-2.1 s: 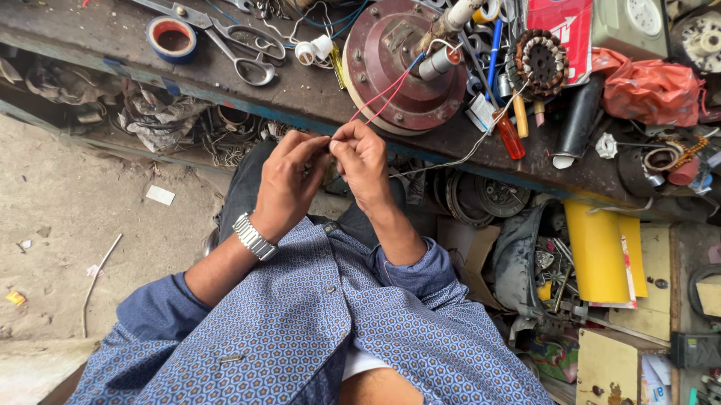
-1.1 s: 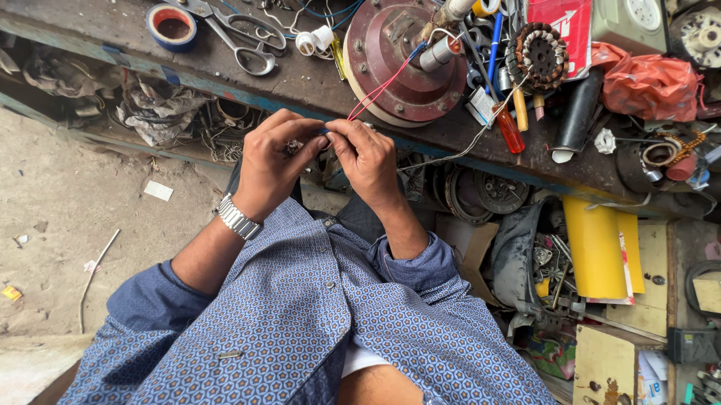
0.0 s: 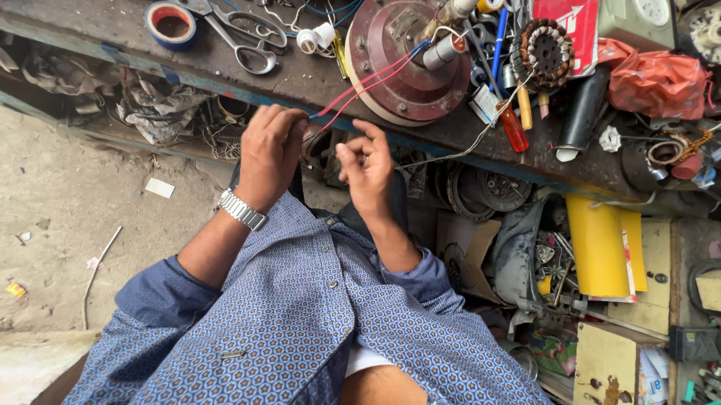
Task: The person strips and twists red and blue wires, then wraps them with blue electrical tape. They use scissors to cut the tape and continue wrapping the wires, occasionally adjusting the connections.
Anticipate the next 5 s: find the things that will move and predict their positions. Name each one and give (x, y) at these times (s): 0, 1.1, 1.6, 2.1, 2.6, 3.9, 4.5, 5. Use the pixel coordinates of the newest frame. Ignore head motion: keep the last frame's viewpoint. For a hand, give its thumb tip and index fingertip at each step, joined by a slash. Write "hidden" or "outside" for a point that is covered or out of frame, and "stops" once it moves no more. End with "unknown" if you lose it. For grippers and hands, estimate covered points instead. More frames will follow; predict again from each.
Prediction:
roll of blue electrical tape: (171, 25) (351, 160) (342, 171) (337, 180) (368, 169) (361, 199) (345, 202) (322, 208)
pair of red wires: (358, 91) (383, 82) stops
left hand: (305, 124)/(303, 117) (322, 176)/(329, 168) (314, 191)/(322, 180) (329, 198)/(321, 193) (351, 188)/(342, 187) (331, 224)/(316, 222) (331, 211)/(308, 219) (316, 195)/(310, 200)
right hand: (340, 148)/(354, 124) (339, 183)/(351, 146) (344, 179)/(348, 166) (339, 181)/(344, 179) (380, 153)/(377, 154) (463, 146)/(457, 147) (345, 222)/(346, 197) (334, 229)/(338, 213)

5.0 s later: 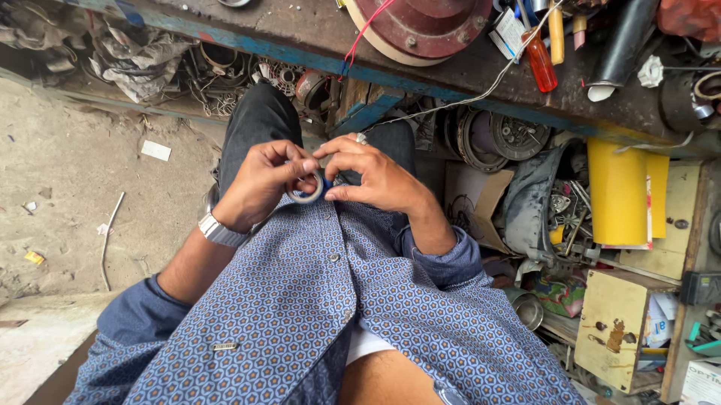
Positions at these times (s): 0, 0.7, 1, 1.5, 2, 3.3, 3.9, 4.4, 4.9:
roll of blue electrical tape: (305, 187) (313, 178) (312, 189) (322, 202) (320, 196) (97, 25) hidden hidden hidden
strip of blue tape: hidden hidden hidden hidden hidden (399, 164) (363, 138) (365, 167) (357, 154)
left hand: (306, 163)/(300, 168) (322, 206)/(329, 163) (329, 211)/(322, 180) (337, 214)/(328, 190) (341, 208)/(330, 177) (131, 51)/(88, 29) (309, 121)/(299, 114) (358, 159)/(355, 165) (348, 144)/(348, 148)
right hand: (329, 201)/(333, 182) (336, 185)/(336, 176) (338, 194)/(329, 185) (342, 199)/(339, 192) (344, 201)/(344, 193) (417, 157)/(402, 150) (368, 140)/(364, 122) (367, 182)/(366, 147) (365, 154)/(361, 150)

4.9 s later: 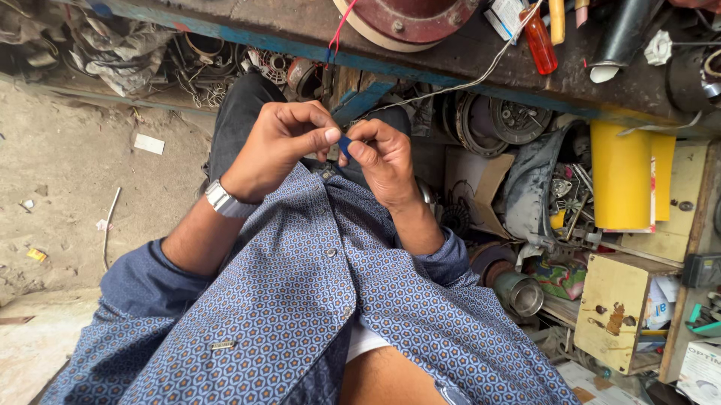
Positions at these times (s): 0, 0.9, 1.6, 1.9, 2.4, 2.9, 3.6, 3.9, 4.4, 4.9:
pair of red wires: (342, 23) (349, 7) (351, 42) (339, 43) (335, 41) (345, 43) (334, 34) (330, 36) (321, 37) (336, 18)
strip of blue tape: (345, 146) (363, 134) (328, 121) (324, 119) (321, 119) (325, 124) (327, 127) (322, 134) (284, 110) (292, 102)
left hand: (334, 135)/(335, 140) (336, 68)/(326, 67) (317, 127)/(322, 127) (312, 123)/(315, 124) (312, 121)/(317, 113) (310, 128)/(310, 113) (315, 116)/(305, 117) (303, 119)/(302, 111) (289, 110)/(292, 114) (287, 98)/(288, 101)
right hand: (353, 146)/(349, 141) (373, 128)/(369, 129) (337, 119)/(331, 113) (333, 119)/(327, 111) (331, 116)/(323, 110) (333, 118)/(325, 115) (332, 126)/(327, 124) (331, 122)/(319, 107) (308, 111)/(305, 100) (303, 114)/(311, 101)

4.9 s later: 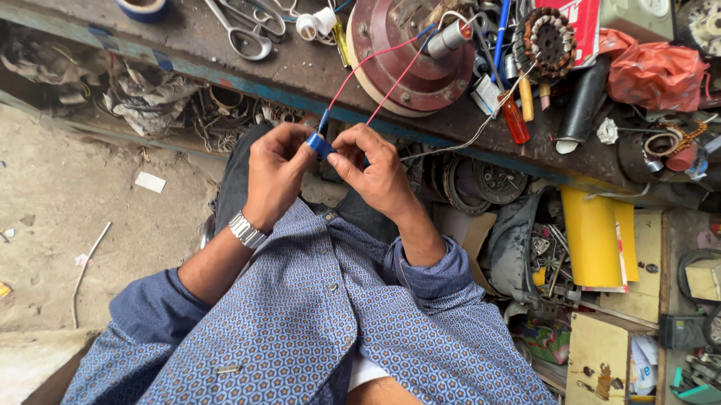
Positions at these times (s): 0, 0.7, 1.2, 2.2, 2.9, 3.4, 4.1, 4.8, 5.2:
pair of red wires: (367, 85) (368, 71) (377, 74) (374, 88) (358, 88) (357, 85) (351, 89) (356, 88) (364, 76)
strip of blue tape: (320, 146) (329, 140) (329, 140) (331, 156) (316, 140) (312, 146) (316, 156) (329, 158) (321, 115)
left hand: (315, 143)/(315, 145) (312, 131)/(314, 154) (314, 143)/(305, 128) (323, 168)/(320, 161) (289, 160)/(294, 156) (282, 159)/(287, 155) (264, 145)/(269, 140) (265, 147)/(271, 139) (266, 153)/(277, 135)
right hand: (329, 157)/(337, 146) (336, 142)/(344, 144) (349, 131)/(355, 135) (337, 140)/(347, 139) (325, 155)/(322, 136) (316, 157)/(302, 141) (323, 172)/(320, 163) (350, 176)/(335, 179) (342, 111)/(327, 112)

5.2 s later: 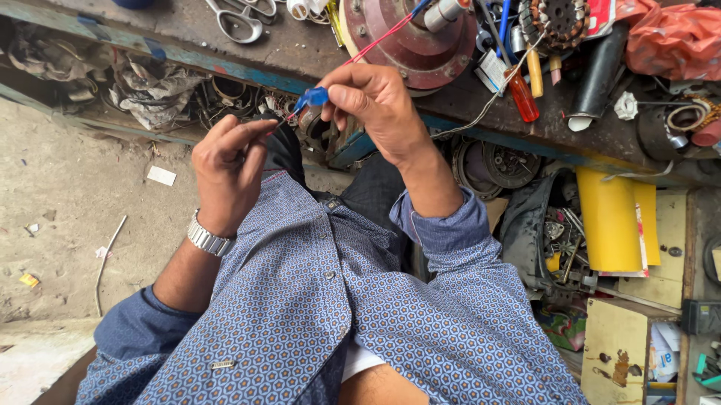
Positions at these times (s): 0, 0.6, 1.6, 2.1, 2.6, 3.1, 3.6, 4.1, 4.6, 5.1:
pair of red wires: (359, 55) (367, 68) (371, 78) (378, 81) (377, 77) (377, 83) (372, 76) (371, 75) (360, 77) (353, 76)
strip of blue tape: (314, 98) (331, 138) (369, 174) (363, 168) (362, 153) (360, 157) (309, 120) (319, 134) (314, 128) (318, 136)
left hand: (259, 140)/(270, 120) (297, 138)/(289, 117) (364, 152)/(354, 120) (358, 156)/(350, 132) (353, 152)/(351, 143) (345, 152)/(345, 148) (322, 142)/(322, 146) (311, 128)/(306, 125) (307, 122)/(304, 127) (302, 119)/(306, 128)
right hand: (336, 94)/(321, 95) (346, 146)/(331, 112) (382, 182)/(376, 120) (389, 157)/(382, 134) (364, 161)/(369, 139) (362, 164)/(366, 136) (335, 144)/(352, 98) (327, 130)/(333, 122) (318, 134)/(328, 116) (326, 149)/(330, 150)

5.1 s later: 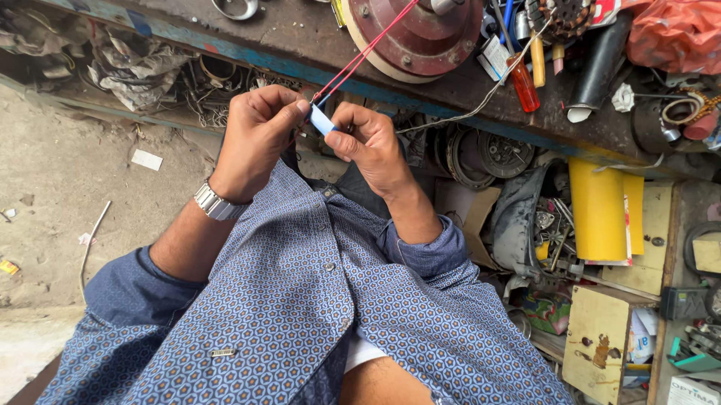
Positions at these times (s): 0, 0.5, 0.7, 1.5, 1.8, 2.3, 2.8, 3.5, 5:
pair of red wires: (359, 60) (367, 57) (365, 57) (357, 58) (366, 50) (362, 57) (371, 50) (380, 52) (373, 73)
strip of blue tape: (321, 120) (300, 66) (309, 109) (314, 113) (307, 92) (296, 99) (303, 104) (326, 132) (356, 159)
left hand: (305, 103)/(309, 112) (308, 96)/(313, 109) (303, 91)/(305, 114) (303, 99)/(307, 102) (304, 103)/(303, 106) (284, 92)/(291, 107) (295, 112)/(303, 111) (318, 148)/(322, 131) (342, 182)/(359, 164)
right hand: (329, 134)/(333, 136) (333, 104)/(327, 90) (322, 101)/(320, 84) (324, 117)/(320, 119) (330, 89)/(313, 77) (301, 113)/(293, 95) (314, 114)/(315, 92) (325, 114)/(321, 122) (349, 142)/(350, 159)

